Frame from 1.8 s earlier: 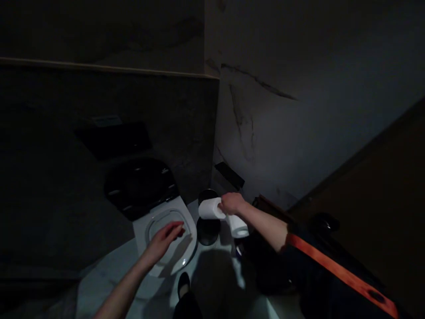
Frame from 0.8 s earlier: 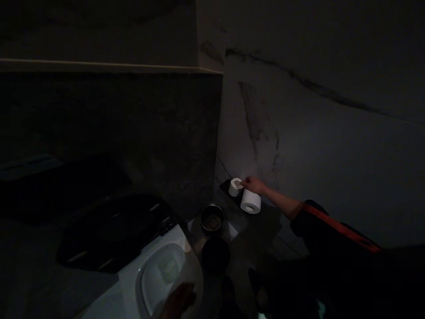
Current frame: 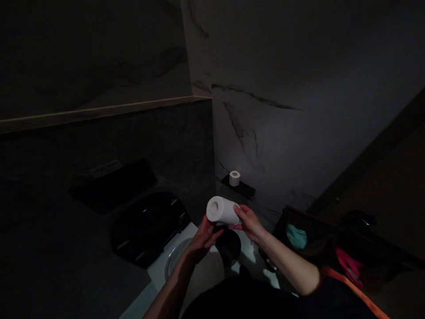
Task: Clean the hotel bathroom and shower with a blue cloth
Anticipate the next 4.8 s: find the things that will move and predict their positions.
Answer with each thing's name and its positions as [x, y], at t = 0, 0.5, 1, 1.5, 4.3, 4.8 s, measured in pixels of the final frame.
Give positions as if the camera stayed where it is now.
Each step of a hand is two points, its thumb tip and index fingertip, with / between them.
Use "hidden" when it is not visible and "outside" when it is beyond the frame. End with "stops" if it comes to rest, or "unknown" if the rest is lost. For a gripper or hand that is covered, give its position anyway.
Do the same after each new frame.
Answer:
white toilet paper roll: [234, 178] [234, 178] [234, 178] [234, 178] [234, 176] [212, 200]
white toilet paper roll: [222, 211] [216, 220] [222, 226] [209, 218] hidden [243, 196]
left hand: [209, 219]/[213, 206] [210, 218]/[206, 207] [214, 219]/[212, 214] [211, 207]/[189, 205] unknown
right hand: [232, 207]/[233, 209] [223, 217]/[223, 213] [229, 223]/[232, 221] [223, 226]/[221, 222] [232, 179]/[233, 174] [220, 204]/[218, 196]

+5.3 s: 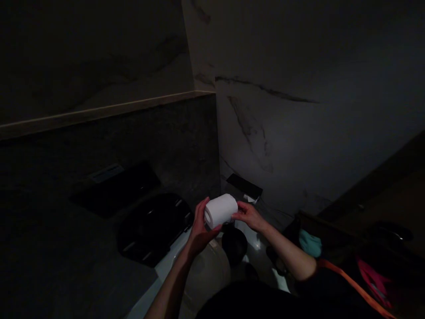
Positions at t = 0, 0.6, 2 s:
left hand: [219, 225]/[208, 200] [216, 224]/[208, 201] [218, 231]/[215, 208]
right hand: [231, 217]/[231, 210] [229, 215]/[231, 206] [236, 218]/[238, 218]

